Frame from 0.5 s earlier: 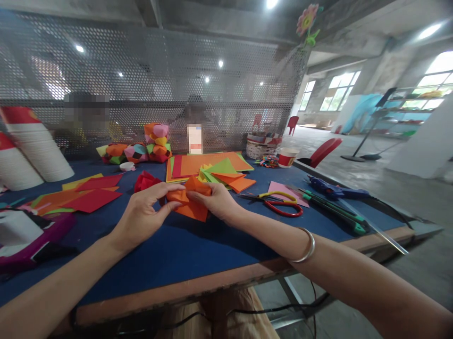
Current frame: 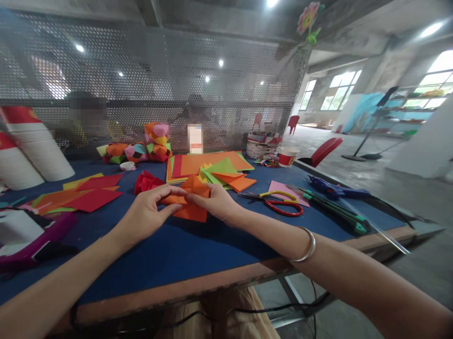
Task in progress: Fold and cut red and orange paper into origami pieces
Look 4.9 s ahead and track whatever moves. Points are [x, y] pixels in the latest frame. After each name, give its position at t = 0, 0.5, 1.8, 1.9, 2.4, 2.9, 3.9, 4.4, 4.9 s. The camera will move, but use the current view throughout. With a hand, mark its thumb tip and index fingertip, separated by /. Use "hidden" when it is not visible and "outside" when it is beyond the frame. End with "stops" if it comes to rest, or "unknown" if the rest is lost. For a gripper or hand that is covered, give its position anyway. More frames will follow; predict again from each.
orange folded origami paper: [190, 199] [186, 195] [185, 196] [185, 196] [184, 201] [182, 202] [178, 208] [179, 205] [176, 204]
left hand: [184, 202]/[185, 194] [181, 195]/[179, 191] [171, 194]/[174, 190] [171, 194]/[174, 189] [169, 191]/[166, 193] [179, 200]/[184, 192] [175, 206]/[182, 204] [183, 200]/[184, 201] [182, 197]/[183, 202]
right hand: [183, 196]/[183, 196] [181, 199]/[182, 200] [193, 200]/[180, 201] [193, 200]/[179, 201] [189, 205]/[188, 211] [188, 206]/[183, 207] [188, 212]/[194, 212] [187, 201]/[197, 206] [181, 202]/[192, 209]

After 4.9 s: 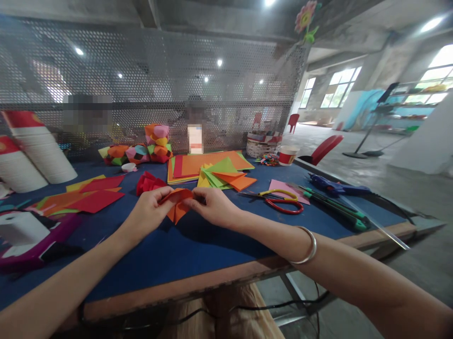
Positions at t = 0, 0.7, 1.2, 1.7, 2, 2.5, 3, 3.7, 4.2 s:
orange folded origami paper: [178, 203] [179, 191] [168, 197] [170, 197] [170, 195] [171, 197] [173, 195] [170, 190] [170, 198]
left hand: [184, 197]/[184, 201] [189, 196]/[181, 205] [186, 197]/[175, 195] [185, 197]/[173, 200] [189, 198]/[174, 198] [187, 196]/[177, 198] [187, 196]/[176, 199] [186, 190]/[173, 199] [185, 192]/[175, 193]
right hand: [182, 202]/[194, 209] [186, 197]/[196, 204] [179, 208]/[184, 213] [181, 213]/[182, 218] [182, 212]/[184, 218] [180, 211]/[183, 219] [181, 212]/[183, 219] [179, 207]/[184, 213] [182, 210]/[190, 215]

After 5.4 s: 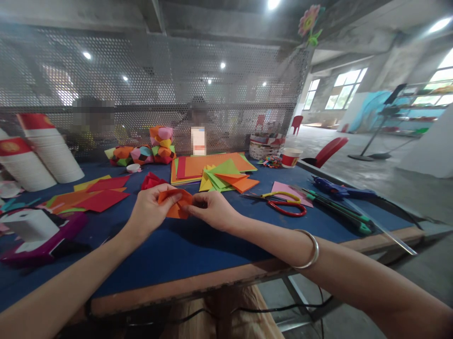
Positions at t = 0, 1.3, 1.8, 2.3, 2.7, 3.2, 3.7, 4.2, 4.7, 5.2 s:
orange folded origami paper: [178, 203] [179, 201] [178, 202] [178, 199] [176, 198] [169, 193] [173, 197] [183, 193] [181, 204] [183, 208]
left hand: [184, 194]/[182, 197] [184, 191]/[184, 195] [189, 199]/[185, 196] [187, 192]/[183, 192] [186, 191]/[179, 189] [176, 185]/[168, 182] [183, 190]/[176, 186] [180, 199]/[188, 189] [192, 196]/[185, 195] [196, 205]/[187, 203]
right hand: [179, 209]/[192, 216] [178, 208]/[200, 211] [180, 207]/[198, 212] [180, 208]/[195, 213] [177, 211]/[194, 212] [180, 212]/[189, 212] [181, 202]/[188, 211] [185, 195]/[196, 204] [187, 193]/[190, 198] [187, 194]/[191, 200]

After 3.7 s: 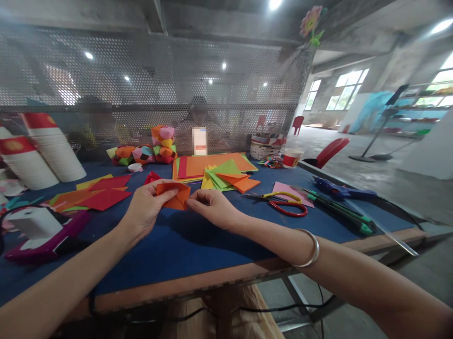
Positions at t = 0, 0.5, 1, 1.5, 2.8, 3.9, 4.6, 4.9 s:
orange folded origami paper: [175, 196] [185, 193] [183, 203] [185, 208] [175, 200] [164, 195] stops
scissors with red and yellow handles: [276, 202] [276, 202] [276, 202] [276, 202] [232, 198] [182, 199] [185, 199] [204, 191]
left hand: [185, 189]/[178, 186] [182, 198]/[190, 188] [195, 195]/[187, 194] [198, 204]/[189, 202] [184, 189]/[180, 192] [170, 181]/[169, 182] stops
right hand: [183, 202]/[189, 210] [187, 194]/[198, 204] [189, 193]/[192, 197] [189, 194]/[193, 199] [219, 206]/[222, 197] [162, 206]/[186, 207] [169, 206]/[193, 208] [195, 196]/[207, 198]

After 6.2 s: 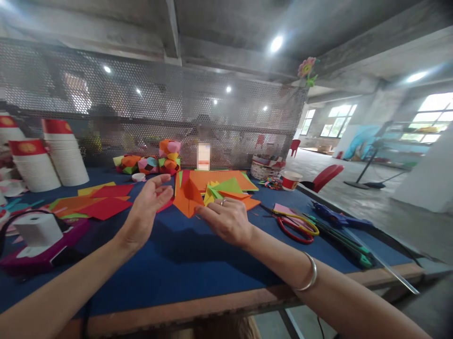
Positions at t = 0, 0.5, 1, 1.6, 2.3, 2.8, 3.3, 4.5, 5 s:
orange folded origami paper: [188, 197] [182, 213] [186, 216] [182, 216] [189, 215] [184, 216] [188, 209] [195, 199] [194, 201]
left hand: [180, 192]/[177, 181] [189, 215]/[187, 203] [197, 220]/[193, 205] [194, 218]/[189, 204] [192, 221]/[192, 207] [193, 222]/[192, 202] [198, 217]/[188, 223] [202, 211]/[192, 215] [201, 210]/[193, 202]
right hand: [199, 211]/[196, 215] [195, 221]/[194, 225] [191, 215]/[191, 219] [187, 218]/[188, 223] [196, 214]/[194, 218] [194, 218]/[195, 208] [193, 214]/[199, 228] [196, 203]/[205, 222] [196, 206]/[204, 223]

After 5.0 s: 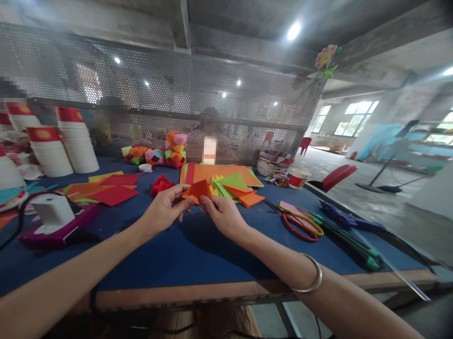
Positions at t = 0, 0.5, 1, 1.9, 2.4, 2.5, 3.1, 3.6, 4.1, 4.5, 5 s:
orange folded origami paper: [197, 192] [196, 196] [194, 199] [191, 207] [187, 204] [187, 204] [188, 204] [190, 202] [194, 205] [192, 205] [199, 195]
left hand: [205, 201]/[197, 193] [204, 199]/[196, 201] [202, 202]/[197, 202] [191, 213]/[196, 209] [193, 206]/[193, 206] [192, 207]/[193, 207] [190, 212]/[197, 206] [194, 206]/[191, 213] [197, 209]/[189, 217] [193, 208]/[192, 213] [197, 201]/[189, 212]
right hand: [199, 197]/[207, 214] [198, 199]/[206, 217] [199, 199]/[206, 216] [199, 211]/[200, 223] [189, 212]/[196, 220] [188, 212]/[196, 220] [194, 210]/[197, 222] [194, 209]/[194, 221] [198, 208]/[200, 218] [197, 212]/[200, 222] [202, 202]/[207, 215]

